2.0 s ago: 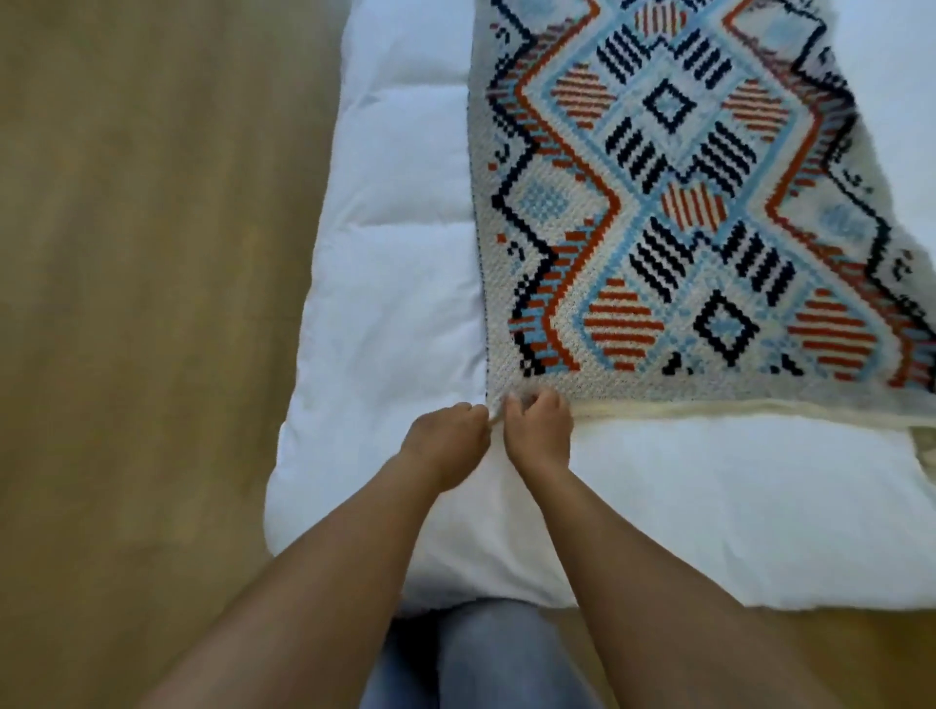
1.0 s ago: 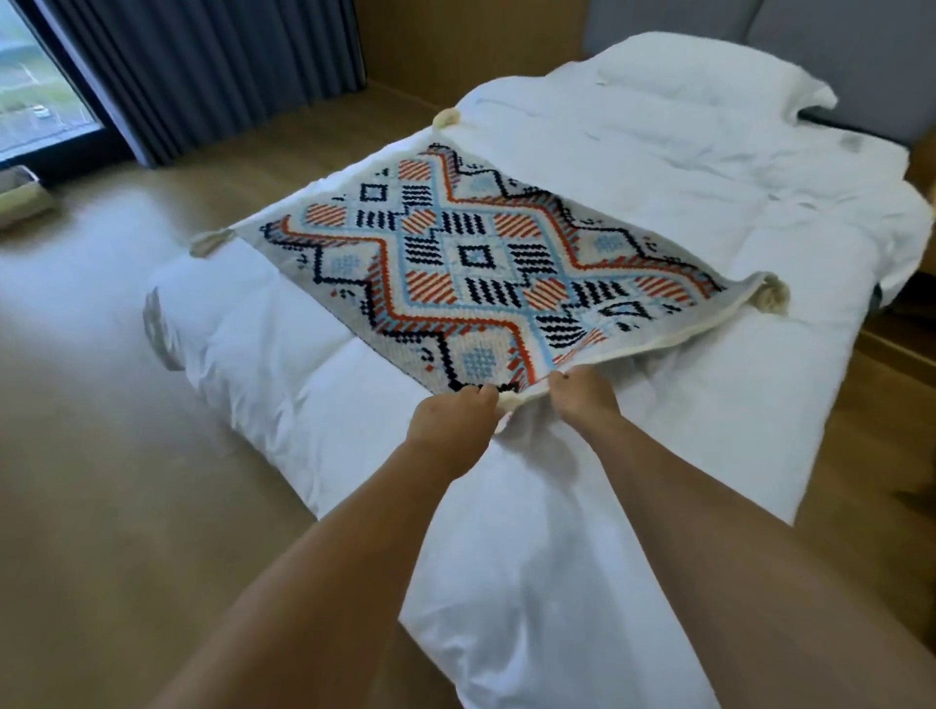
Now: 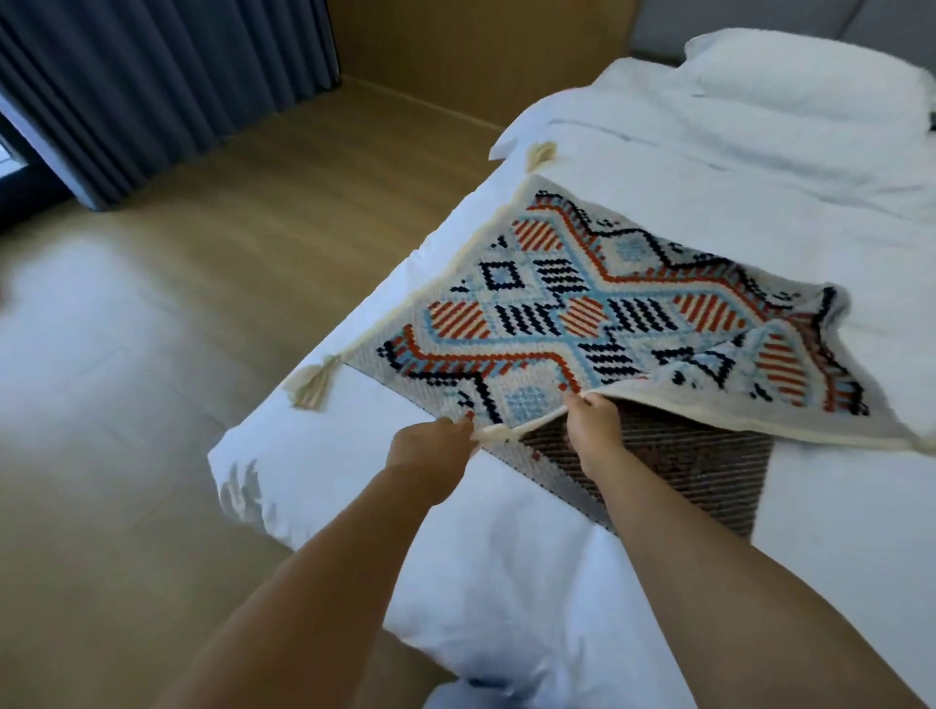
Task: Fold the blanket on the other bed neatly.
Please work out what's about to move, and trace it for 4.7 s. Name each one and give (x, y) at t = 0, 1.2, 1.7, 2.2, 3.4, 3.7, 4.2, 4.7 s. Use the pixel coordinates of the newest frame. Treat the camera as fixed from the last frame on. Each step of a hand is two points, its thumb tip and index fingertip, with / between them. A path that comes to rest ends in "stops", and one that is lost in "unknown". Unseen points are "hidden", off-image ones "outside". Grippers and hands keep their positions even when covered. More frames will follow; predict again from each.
patterned knit blanket with tassels: (614, 344) (552, 335) (541, 336) (541, 336) (565, 312) (561, 259) (550, 245) (551, 225)
left hand: (472, 434)/(463, 425) (282, 372)/(294, 371) (379, 270)/(387, 277) (453, 207)/(460, 216) (609, 256)/(595, 259) (606, 185)/(588, 206) (546, 193)/(539, 196) (526, 184)/(536, 186)
right hand: (568, 393)/(563, 408) (348, 331)/(347, 342) (402, 321)/(392, 315) (468, 266)/(458, 266) (645, 279)/(642, 286) (571, 192)/(571, 201) (519, 193)/(535, 192) (519, 185)/(531, 190)

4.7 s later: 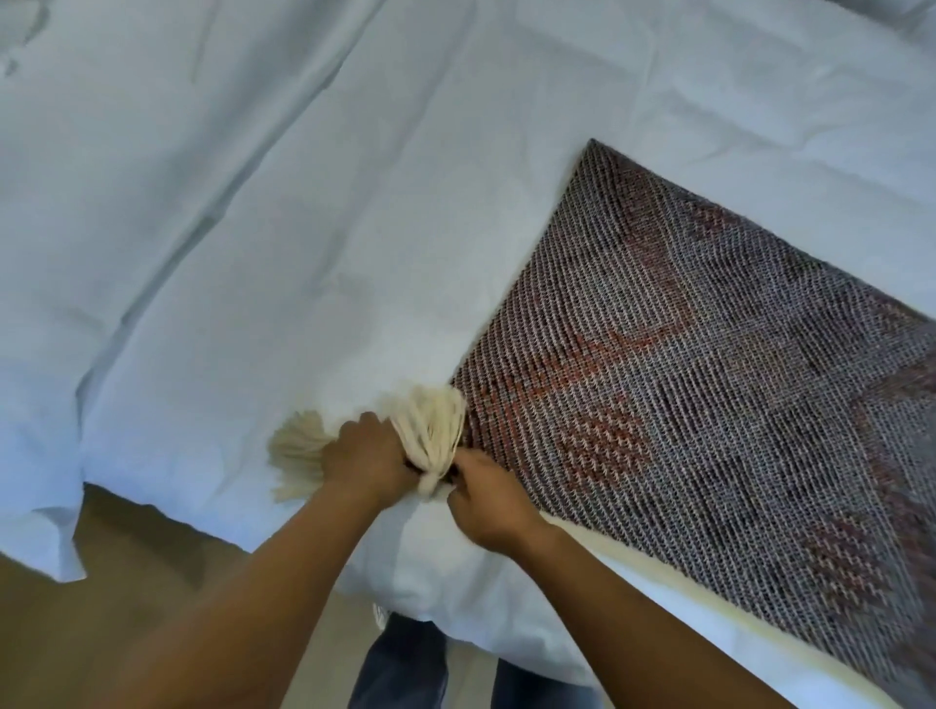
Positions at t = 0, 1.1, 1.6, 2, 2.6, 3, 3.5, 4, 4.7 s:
patterned knit blanket with tassels: (731, 409) (742, 412) (788, 404) (869, 425) (752, 381) (643, 372) (604, 350) (604, 350) (613, 329)
left hand: (421, 468)/(397, 442) (648, 509)/(669, 443) outside outside/(933, 542) (742, 419)/(744, 433) (487, 342)/(486, 356) (463, 397)/(444, 405) (457, 398)/(431, 406) (623, 193)/(592, 198)
right hand: (453, 486)/(437, 455) (692, 515)/(680, 500) outside (935, 620)/(928, 625) (721, 488)/(720, 486) (454, 417)/(454, 403) (404, 464)/(431, 454) (397, 442)/(418, 432) (668, 209)/(673, 200)

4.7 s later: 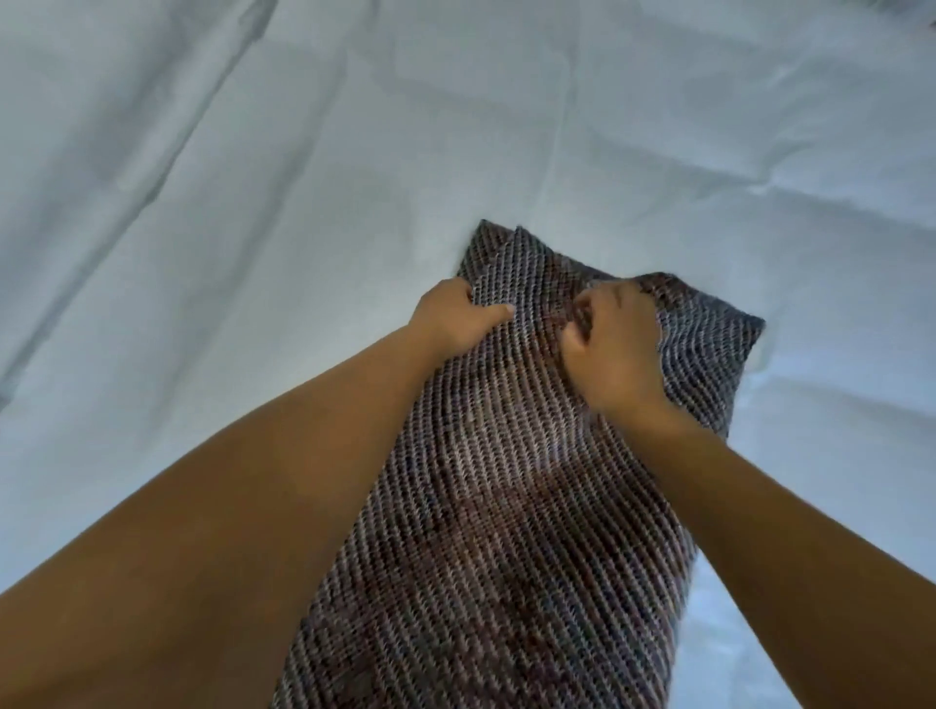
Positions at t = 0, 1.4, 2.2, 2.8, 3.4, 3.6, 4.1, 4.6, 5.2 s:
patterned knit blanket with tassels: (526, 468) (549, 452) (530, 513) (533, 524) (548, 454) (545, 438) (533, 466) (520, 659) outside
left hand: (516, 298)/(488, 296) (507, 397)/(479, 341) (439, 566)/(382, 491) (433, 665)/(400, 566) (575, 368)/(572, 262) (568, 340)/(560, 247) (545, 322)/(532, 274) (436, 579)/(448, 547) outside
right hand: (573, 318)/(582, 301) (600, 439)/(634, 398) (599, 608)/(659, 568) outside/(575, 632) (619, 369)/(650, 313) (610, 350)/(656, 277) (640, 356)/(668, 329) (662, 691)/(681, 659) outside

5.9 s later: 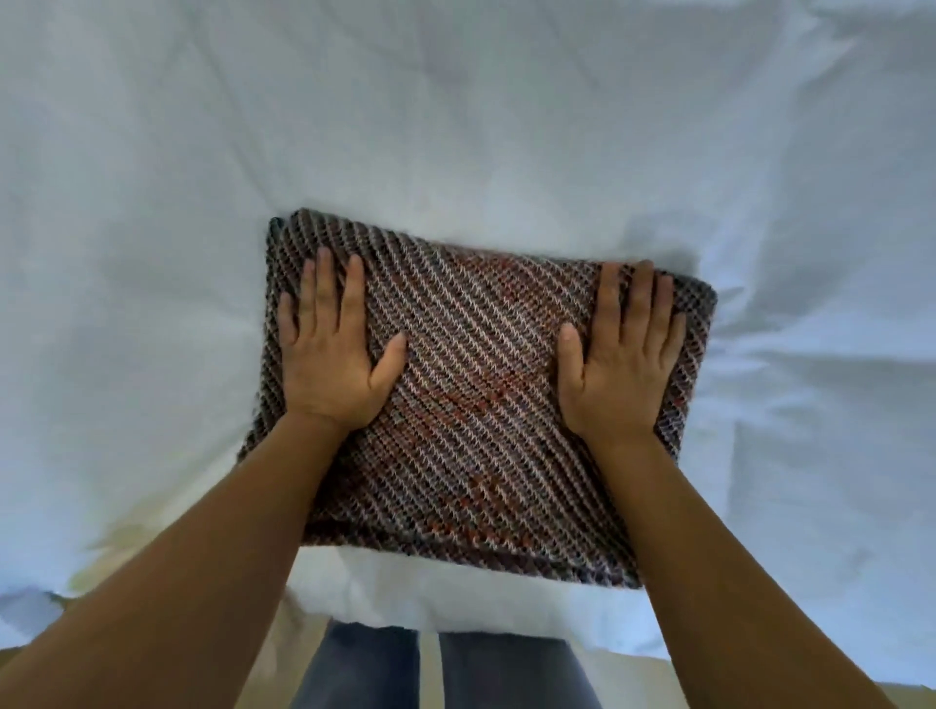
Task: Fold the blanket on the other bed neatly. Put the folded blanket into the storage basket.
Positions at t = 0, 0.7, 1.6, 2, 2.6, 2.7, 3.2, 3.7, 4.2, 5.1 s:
patterned knit blanket with tassels: (483, 402) (470, 390) outside outside outside outside outside outside outside outside
left hand: (401, 330)/(348, 256) (389, 464)/(331, 386) outside/(540, 706) unknown
right hand: (563, 320)/(613, 262) (543, 479)/(578, 410) outside outside outside outside outside outside outside outside

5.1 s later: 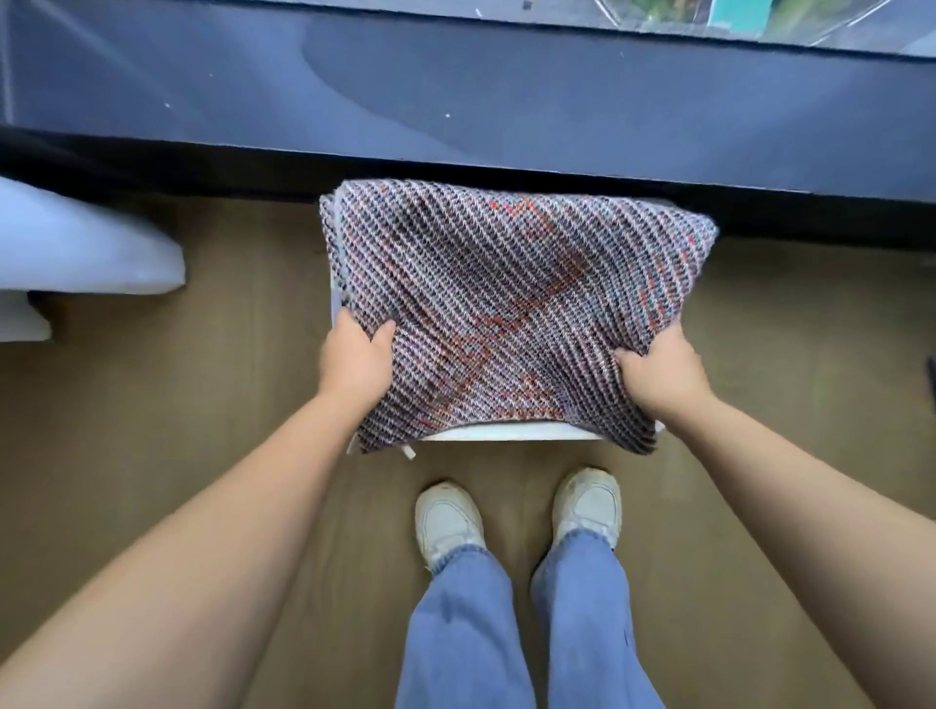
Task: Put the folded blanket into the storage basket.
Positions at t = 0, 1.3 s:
left hand: (385, 320)/(358, 313) (463, 363)/(452, 250)
right hand: (616, 349)/(645, 321) (543, 372)/(537, 258)

